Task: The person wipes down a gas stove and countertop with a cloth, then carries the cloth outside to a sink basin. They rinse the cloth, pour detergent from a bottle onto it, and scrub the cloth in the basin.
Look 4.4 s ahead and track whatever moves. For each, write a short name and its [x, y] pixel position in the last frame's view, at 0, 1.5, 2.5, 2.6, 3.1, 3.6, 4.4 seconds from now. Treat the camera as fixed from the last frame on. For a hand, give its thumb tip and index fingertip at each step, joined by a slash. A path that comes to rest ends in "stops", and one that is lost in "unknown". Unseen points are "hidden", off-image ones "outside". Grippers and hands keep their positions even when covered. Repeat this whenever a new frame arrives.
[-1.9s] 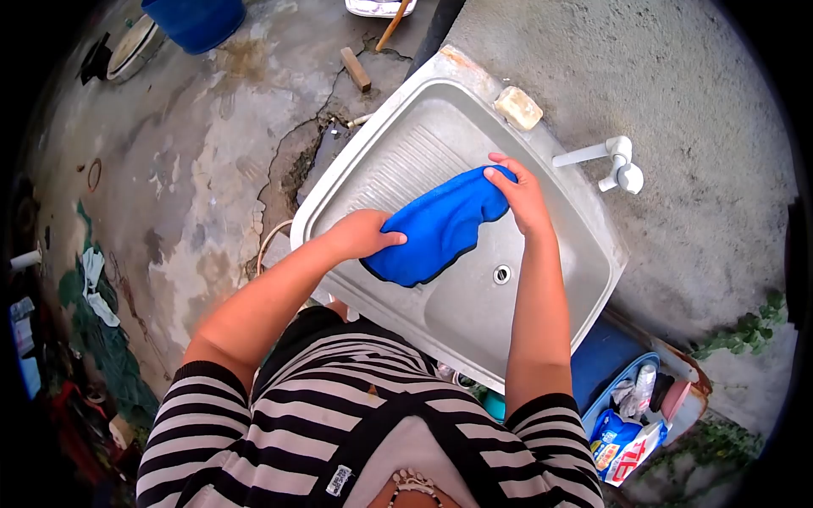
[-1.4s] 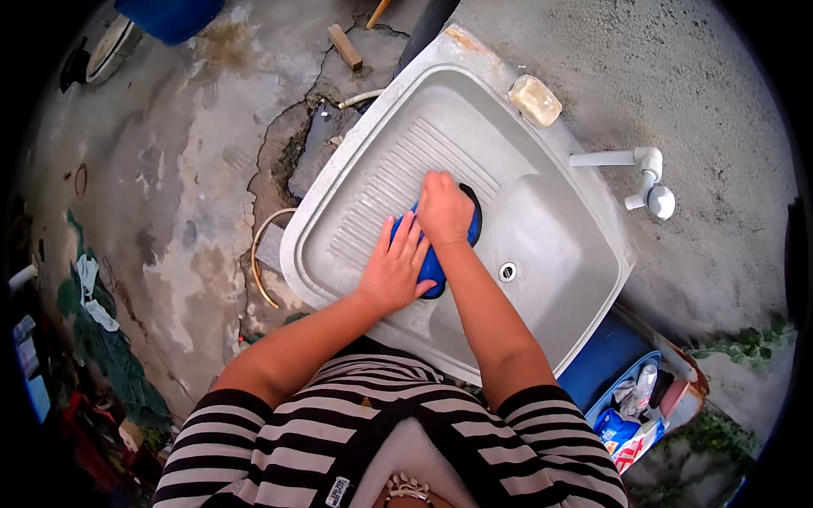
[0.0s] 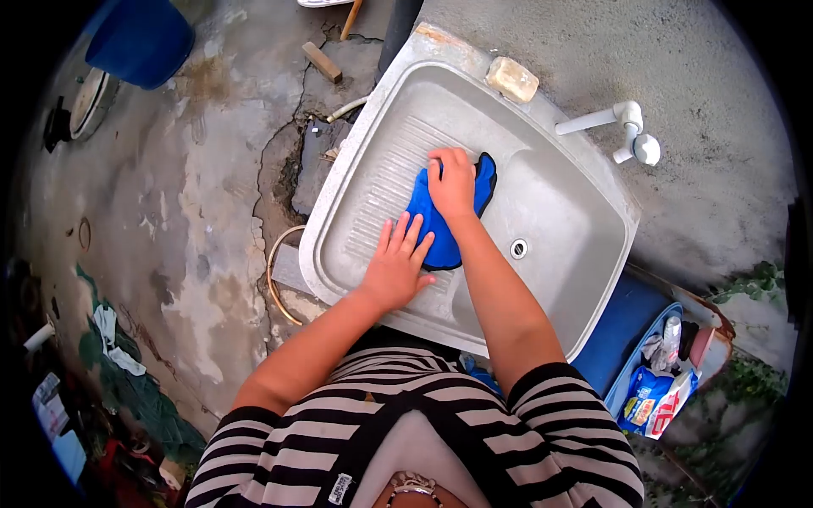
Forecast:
blue cloth with black trim: [445, 216] [505, 253] [442, 228] [450, 218] [449, 229] [449, 228] [457, 198]
left hand: [432, 274]/[428, 232] [375, 190]/[393, 157] [432, 268]/[429, 228] [433, 264]/[434, 224] [434, 264]/[435, 223] [434, 265]/[432, 223] [439, 262]/[434, 217]
right hand: [433, 163]/[434, 153] [529, 180]/[537, 151] [408, 251]/[411, 251] [417, 219]/[420, 220] [415, 234]/[419, 236] [414, 242]/[419, 240] [457, 121]/[457, 119]

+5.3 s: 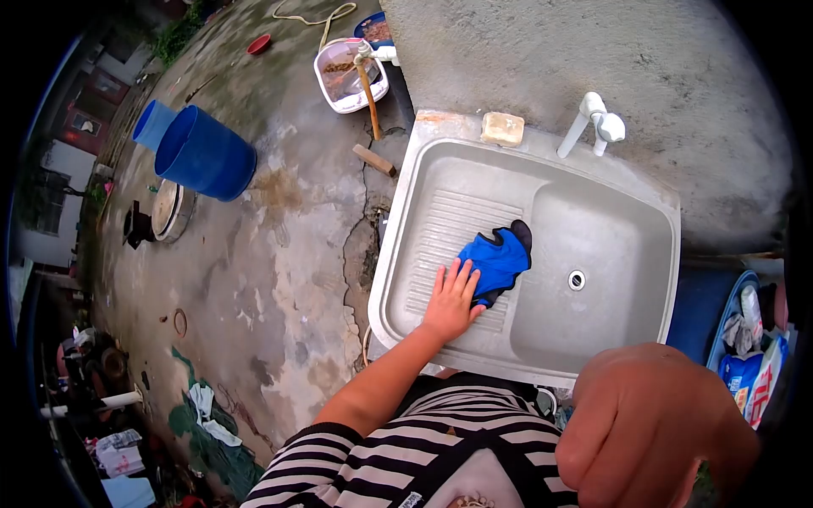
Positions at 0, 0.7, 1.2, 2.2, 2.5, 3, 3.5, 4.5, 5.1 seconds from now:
blue cloth with black trim: [495, 262] [489, 264] [489, 262] [478, 243] [475, 259] [473, 247] [472, 247] [496, 277] [500, 269]
left hand: [483, 307]/[476, 271] [467, 298]/[465, 268] [459, 264]/[456, 263] [457, 298]/[455, 277] [491, 313]/[486, 277] [496, 309]/[487, 270] [496, 311]/[488, 273] [434, 304]/[442, 303] [492, 302]/[477, 255]
right hand: outside/[680, 500] [506, 271]/[509, 264] [511, 261]/[517, 251] [500, 217]/[503, 218] [475, 247]/[482, 238] [466, 204]/[465, 197] [464, 199]/[464, 198] [554, 243]/[547, 238] [510, 223]/[500, 204]

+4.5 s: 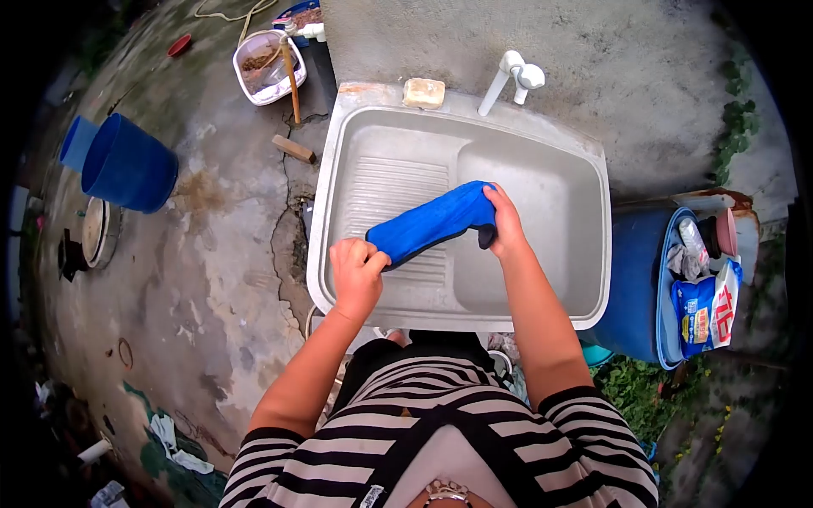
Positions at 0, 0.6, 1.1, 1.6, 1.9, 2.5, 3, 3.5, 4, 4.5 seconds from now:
blue cloth with black trim: [433, 222] [443, 203] [403, 230] [409, 229] [413, 227] [415, 222] [416, 222] [413, 218] [417, 224] [406, 241]
left hand: [374, 262]/[382, 258] [432, 251]/[410, 207] [421, 277]/[405, 243] [428, 270]/[408, 231] [428, 270]/[407, 234] [433, 274]/[409, 236] [433, 271]/[408, 233] [411, 185]/[413, 164] [382, 244]/[366, 242] [430, 277]/[417, 240]
right hand: [485, 188]/[477, 185] [443, 157]/[430, 145] [392, 233]/[394, 228] [393, 190]/[386, 183] [396, 173]/[397, 174] [397, 153]/[398, 154] [392, 163]/[392, 165] [426, 258]/[436, 243] [452, 176]/[459, 157] [398, 253]/[410, 257]

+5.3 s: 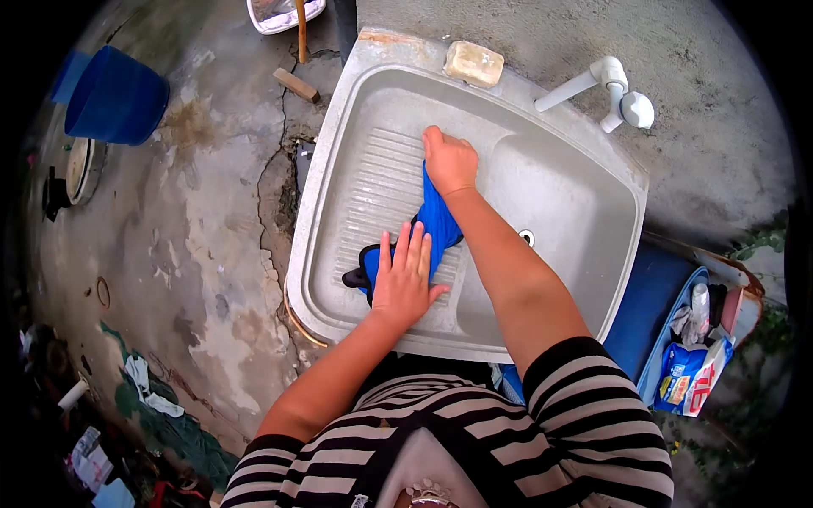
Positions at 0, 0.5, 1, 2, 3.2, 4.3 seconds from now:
blue cloth with black trim: [429, 229] [428, 232] [425, 230] [423, 218] [424, 226] [449, 240]
left hand: [448, 286]/[425, 235] [446, 283]/[425, 234] [400, 262]/[394, 249] [432, 278]/[428, 239] [428, 296]/[418, 255] [434, 243]/[428, 236]
right hand: [424, 142]/[432, 142] [432, 148]/[438, 146] [466, 155]/[458, 150] [417, 142]/[416, 144] [424, 136]/[424, 131] [477, 195]/[481, 198]

